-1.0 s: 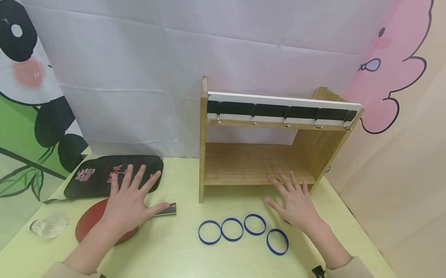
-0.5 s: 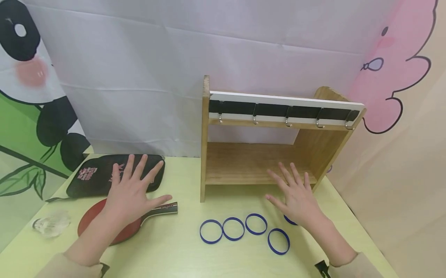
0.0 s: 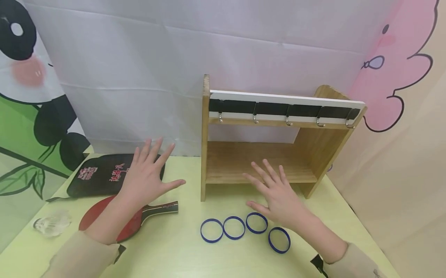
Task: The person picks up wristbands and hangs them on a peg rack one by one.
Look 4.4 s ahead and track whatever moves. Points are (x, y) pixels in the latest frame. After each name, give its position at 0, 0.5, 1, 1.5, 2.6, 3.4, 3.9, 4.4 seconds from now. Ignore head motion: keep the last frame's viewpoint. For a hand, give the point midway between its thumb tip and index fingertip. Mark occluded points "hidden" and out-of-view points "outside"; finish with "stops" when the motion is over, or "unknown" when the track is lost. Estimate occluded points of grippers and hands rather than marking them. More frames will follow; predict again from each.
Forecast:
blue wristband: (212, 230) (212, 230) (212, 230) (212, 230) (220, 230) (229, 205) (224, 168) (223, 133)
left hand: (173, 163) (188, 156) (199, 155) (200, 161) stops
right hand: (239, 188) (216, 220) (211, 237) (213, 239) (218, 228) (229, 199) (231, 160) (232, 130)

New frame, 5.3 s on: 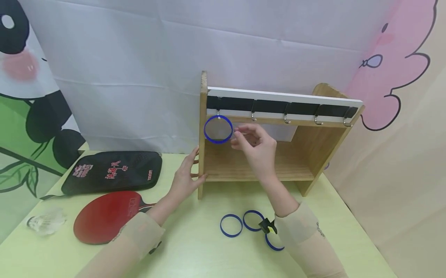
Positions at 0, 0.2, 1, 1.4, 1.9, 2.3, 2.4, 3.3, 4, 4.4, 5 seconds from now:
blue wristband: (231, 225) (231, 225) (231, 225) (231, 225) (232, 225) (231, 225) (231, 226) (230, 215) (236, 189) (247, 154) (254, 129)
right hand: (230, 132) (232, 140) (224, 187) (224, 205) (224, 216) (224, 217) (224, 217) (224, 206) (237, 179) (257, 148) (263, 132)

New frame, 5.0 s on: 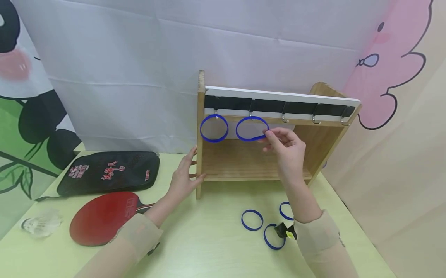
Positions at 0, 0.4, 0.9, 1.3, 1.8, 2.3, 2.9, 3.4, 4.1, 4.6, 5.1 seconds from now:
blue wristband: (252, 220) (252, 220) (252, 220) (252, 220) (252, 220) (252, 220) (252, 220) (251, 220) (257, 213) (263, 207) (276, 193)
right hand: (261, 132) (258, 131) (262, 137) (255, 155) (243, 188) (245, 215) (248, 230) (248, 229) (252, 214) (258, 203) (270, 187)

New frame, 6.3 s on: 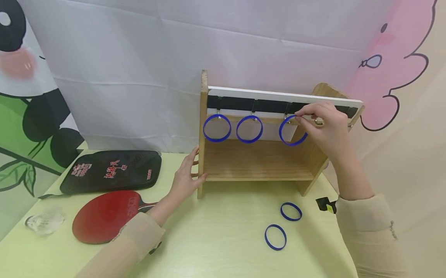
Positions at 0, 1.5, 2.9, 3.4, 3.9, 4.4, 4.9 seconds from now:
blue wristband: (293, 130) (282, 131) stops
blue wristband: (275, 237) (275, 237) (275, 237) (276, 237) (275, 232) (273, 227) (278, 209)
right hand: (290, 117) (277, 160) (264, 225) (263, 225) (262, 221) (264, 216) (273, 199)

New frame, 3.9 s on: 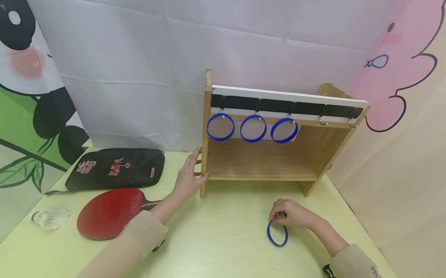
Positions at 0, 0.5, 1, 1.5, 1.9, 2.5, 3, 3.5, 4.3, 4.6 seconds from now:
blue wristband: (277, 232) (275, 227) (281, 209) (292, 192) (308, 174) (326, 140) (325, 129) (318, 133) stops
right hand: (265, 221) (267, 216) (275, 199) (289, 184) (308, 167) (330, 127) (325, 117) (321, 123) (325, 132) (316, 147)

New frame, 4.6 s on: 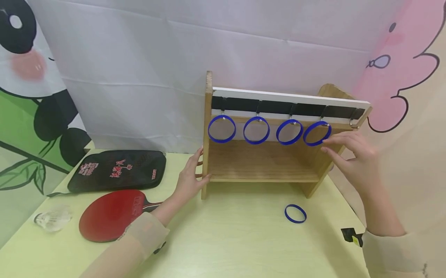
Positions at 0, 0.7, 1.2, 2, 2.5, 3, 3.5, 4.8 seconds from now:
blue wristband: (295, 214) (295, 214) (295, 214) (295, 213) (295, 213) (295, 209) (303, 205) (358, 150)
right hand: (317, 148) (292, 189) (286, 208) (287, 221) (287, 220) (290, 211) (298, 201) (354, 138)

